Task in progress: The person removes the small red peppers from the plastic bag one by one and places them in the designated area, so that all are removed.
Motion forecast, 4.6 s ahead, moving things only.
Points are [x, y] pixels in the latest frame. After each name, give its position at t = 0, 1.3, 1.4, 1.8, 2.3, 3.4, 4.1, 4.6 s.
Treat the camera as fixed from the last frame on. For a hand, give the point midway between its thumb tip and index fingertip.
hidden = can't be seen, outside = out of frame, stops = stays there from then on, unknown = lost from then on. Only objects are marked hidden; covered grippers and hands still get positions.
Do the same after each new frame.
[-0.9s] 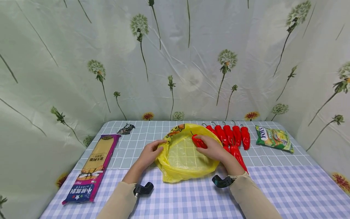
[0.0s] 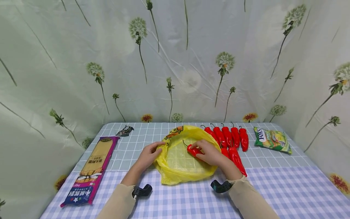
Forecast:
small red pepper: [196, 153] [198, 157] [198, 156] [200, 154] [209, 151] [230, 147] [241, 151] [244, 155]
right hand: [192, 153] [189, 151] [190, 149] [194, 146] [203, 142] [222, 139] [234, 143] [238, 149]

